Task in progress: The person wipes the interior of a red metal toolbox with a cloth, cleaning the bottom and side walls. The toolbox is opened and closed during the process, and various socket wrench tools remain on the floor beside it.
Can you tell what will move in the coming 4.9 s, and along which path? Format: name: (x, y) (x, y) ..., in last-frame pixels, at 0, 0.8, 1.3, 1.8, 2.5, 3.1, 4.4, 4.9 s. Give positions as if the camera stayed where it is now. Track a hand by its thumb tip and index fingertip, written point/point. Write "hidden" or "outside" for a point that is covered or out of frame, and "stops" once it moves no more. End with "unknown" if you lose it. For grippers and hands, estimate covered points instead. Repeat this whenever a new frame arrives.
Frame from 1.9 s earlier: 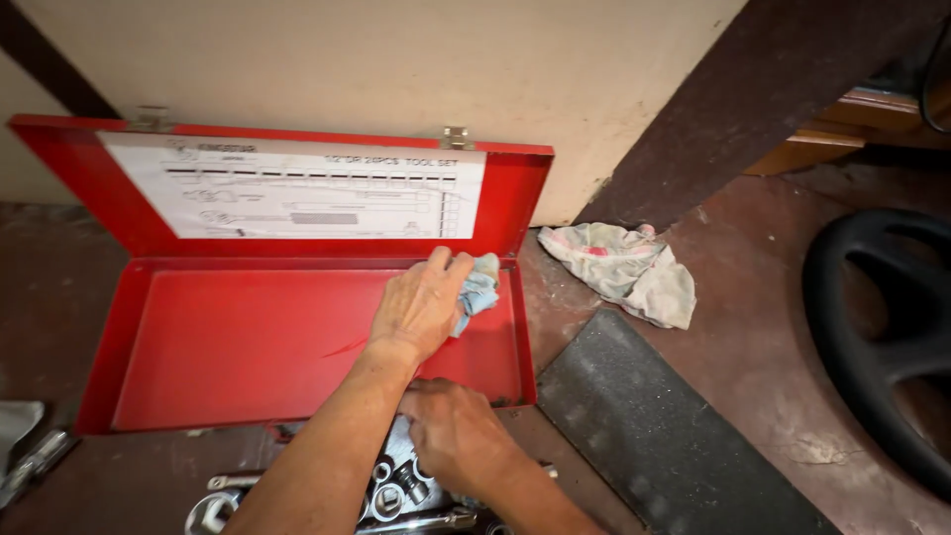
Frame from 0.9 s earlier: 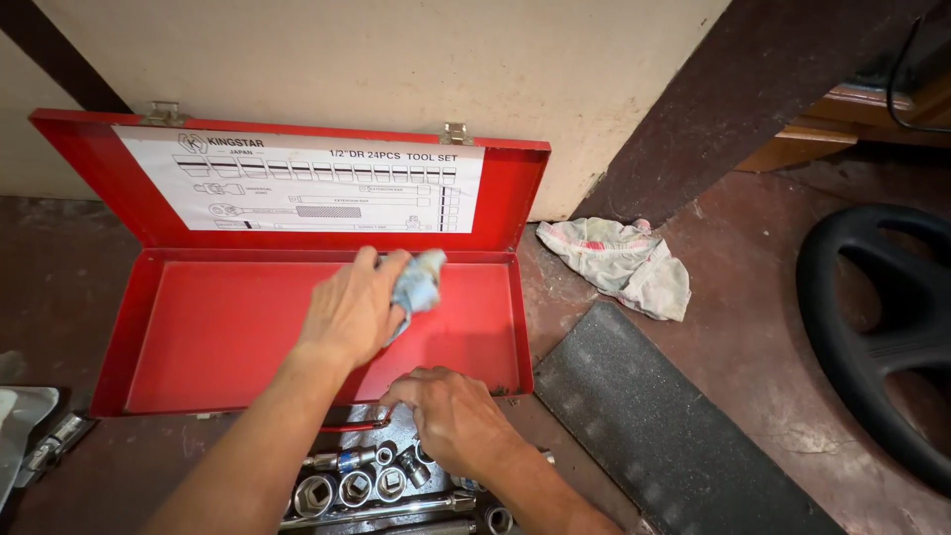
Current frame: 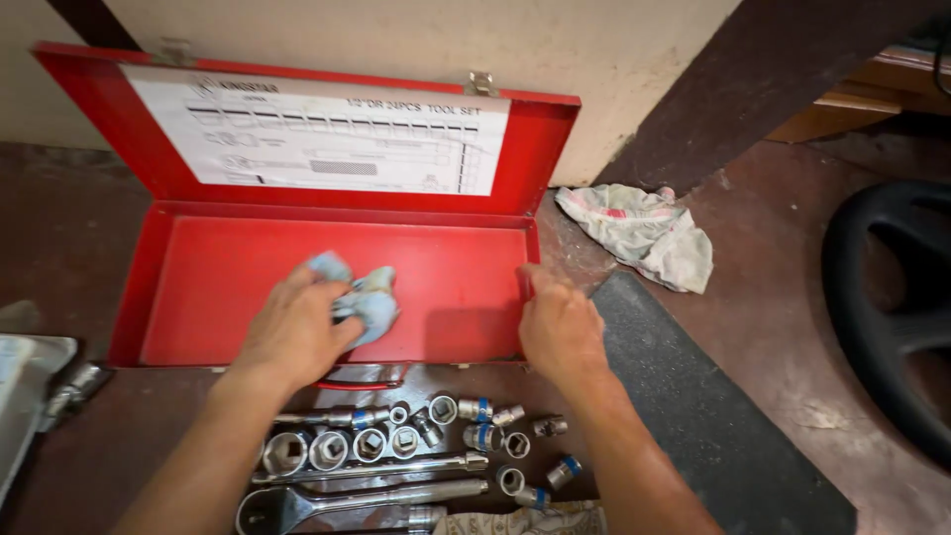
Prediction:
stained light blue cloth: (357, 297) (401, 288) (401, 288) (401, 288) (491, 316) (506, 345) (547, 367) (556, 390)
left hand: (354, 325)/(344, 287) (507, 355)/(530, 347) (518, 342)/(526, 345) (516, 378)/(497, 369) (476, 332)/(505, 314) (484, 346)/(514, 343) (339, 339)/(342, 306) (168, 303)/(129, 283)
right hand: (537, 301)/(527, 271) (531, 271)/(521, 244) (537, 266)/(532, 239) (553, 253)/(552, 230) (536, 266)/(531, 243) (524, 284)/(520, 245) (545, 301)/(531, 292) (535, 329)/(556, 288)

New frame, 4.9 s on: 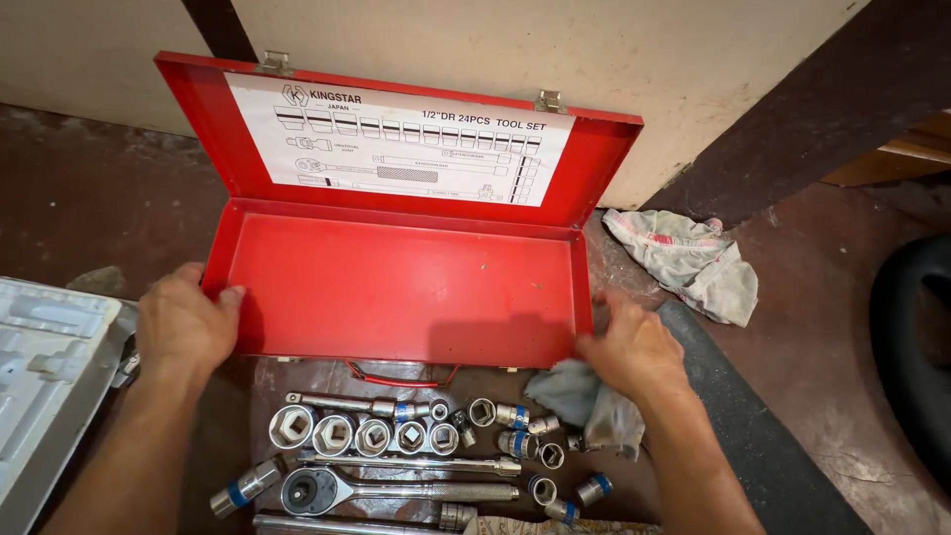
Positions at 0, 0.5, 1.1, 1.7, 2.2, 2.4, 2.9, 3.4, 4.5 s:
red metal toolbox: (404, 220) (404, 220) (387, 242) (314, 263) (314, 295) (289, 277) (210, 275) hidden (491, 431)
left hand: (238, 286)/(206, 265) (229, 272)/(219, 268) (212, 315)/(224, 306) (162, 400)/(165, 373) (150, 416)/(149, 374) (118, 391)/(103, 339) outside unknown
right hand: (580, 338)/(601, 300) (580, 319)/(584, 301) (599, 296)/(598, 274) (610, 327)/(600, 300) (674, 34)/(535, 91) outside/(553, 72) outside/(604, 72) (625, 236)/(530, 232) (655, 261)/(573, 266)

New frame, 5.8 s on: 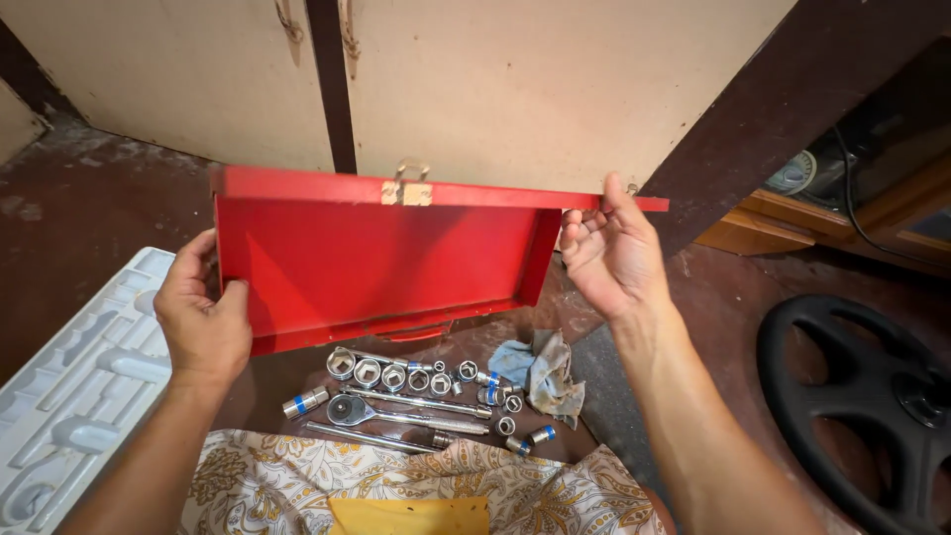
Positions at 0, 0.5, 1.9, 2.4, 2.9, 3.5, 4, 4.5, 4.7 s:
red metal toolbox: (401, 253) (414, 262) (383, 271) (367, 283) (375, 279) (367, 278) (377, 274) stops
stained light blue cloth: (541, 373) (541, 373) (541, 373) (555, 371) (551, 326) (534, 331) (548, 337) (504, 317) (490, 323)
left hand: (240, 273)/(226, 232) (294, 281)/(278, 264) (274, 246)/(223, 255) (276, 247)/(227, 251) (282, 255)/(252, 254) (287, 250)/(244, 251) (295, 254)/(253, 255) stops
right hand: (618, 180)/(604, 197) (559, 193)/(560, 207) (533, 271)/(539, 272) (567, 358)/(568, 339) (571, 294)/(575, 287) (541, 321)/(538, 307) (538, 302)/(536, 304) (486, 321)/(485, 317) (504, 326)/(496, 312)

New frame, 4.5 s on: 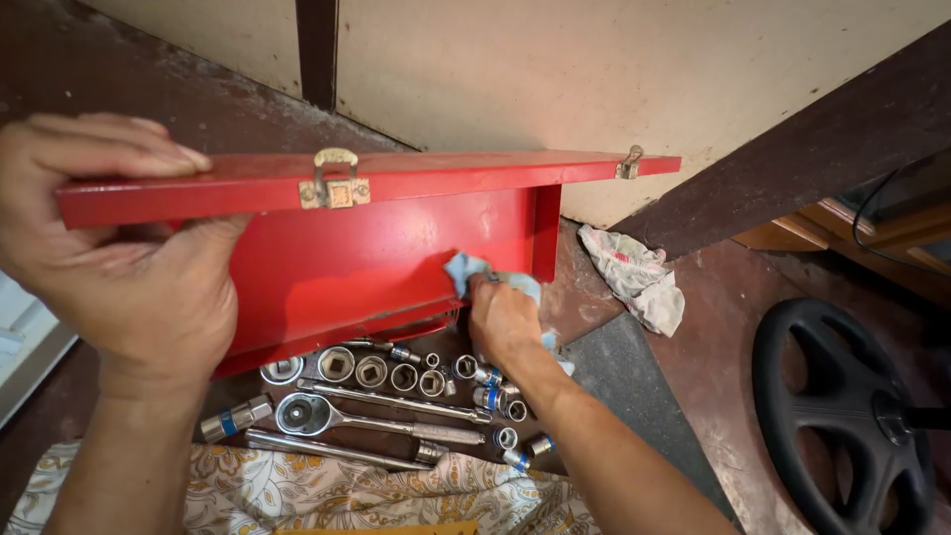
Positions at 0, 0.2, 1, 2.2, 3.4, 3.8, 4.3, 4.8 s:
red metal toolbox: (379, 241) (379, 237) (375, 233) (416, 245) (411, 239) (408, 235) (387, 240) (375, 242)
stained light blue cloth: (508, 297) (493, 305) (532, 318) (542, 330) (499, 313) (526, 322) (465, 308) (431, 305)
left hand: (256, 190)/(172, 183) (259, 198)/(176, 189) (258, 208)/(180, 188) (267, 162)/(154, 154) (268, 188)/(207, 180) (256, 180)/(186, 178) (238, 174)/(155, 164) (229, 175)/(154, 166)
right hand: (482, 296)/(479, 289) (505, 307)/(496, 287) (534, 290)/(534, 273) (535, 298)/(538, 278) (494, 285)/(494, 280) (531, 308)/(535, 290) (388, 294)/(405, 291) (431, 267)/(419, 264)

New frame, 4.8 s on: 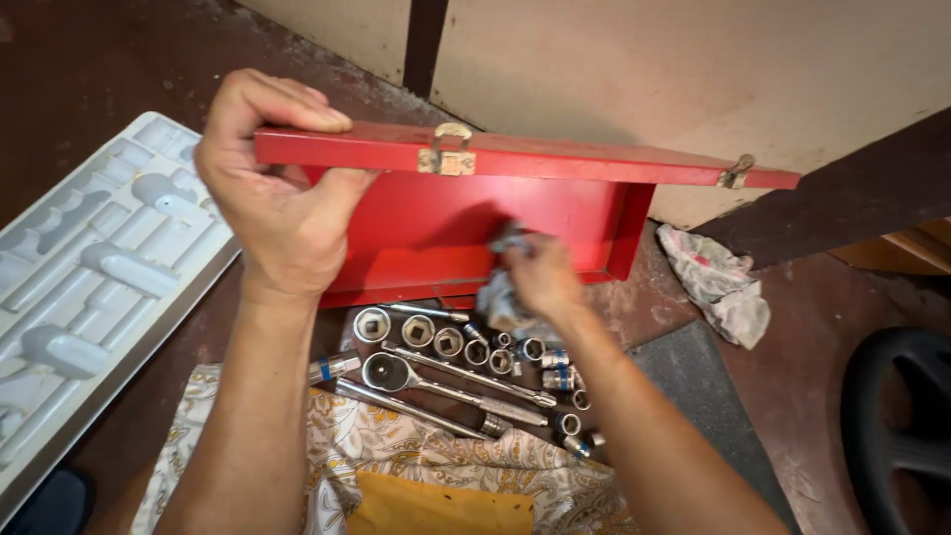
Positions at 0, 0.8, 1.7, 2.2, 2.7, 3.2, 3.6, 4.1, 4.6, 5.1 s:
red metal toolbox: (483, 213) (507, 209) (505, 202) (491, 217) (486, 209) (487, 220) (498, 212) (503, 215) (490, 214) (509, 214)
stained light blue cloth: (505, 285) (490, 287) (480, 292) (525, 287) (542, 299) (553, 278) (567, 301) (550, 308) (595, 308) (538, 304)
left hand: (368, 143)/(317, 131) (365, 151)/(312, 134) (370, 155)/(320, 140) (368, 160)/(317, 149) (361, 172)/(316, 154) (369, 176)/(325, 169) (372, 165)/(319, 144) (369, 162)/(317, 139) (368, 157)/(314, 145) (375, 164)/(325, 141)
right hand: (505, 250)/(493, 248) (480, 300)/(471, 270) (425, 290)/(409, 277) (523, 286)/(527, 287) (466, 287)/(454, 273) (552, 293)/(539, 284) (528, 303)/(534, 284) (456, 278)/(434, 294) (518, 288)/(509, 288) (430, 286)/(433, 277)

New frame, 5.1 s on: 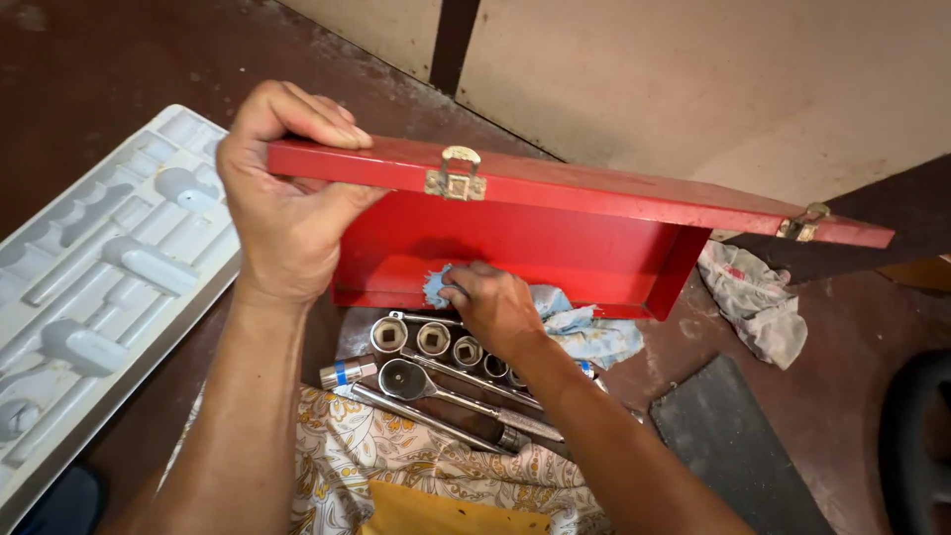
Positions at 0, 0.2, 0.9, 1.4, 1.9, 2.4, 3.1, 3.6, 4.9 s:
red metal toolbox: (528, 230) (526, 230) (508, 221) (504, 217) (510, 215) (515, 198) (559, 217) stops
stained light blue cloth: (557, 315) (598, 327) (589, 336) (479, 313) (543, 319) (591, 325) (625, 367) (663, 381) (602, 461)
left hand: (389, 173)/(338, 150) (384, 162)/(324, 143) (384, 138)/(343, 124) (376, 136)/(343, 123) (383, 104)/(365, 93) (391, 66)/(374, 43) (634, 352)/(620, 305) (642, 314)/(632, 270) (528, 502)/(506, 469)
right hand: (446, 293)/(449, 284) (510, 310)/(502, 298) (493, 303)/(491, 301) (312, 311)/(325, 295) (420, 294)/(423, 299) (603, 286)/(583, 296) (647, 334)/(627, 335) (764, 330)/(734, 332) (764, 374)/(746, 371)

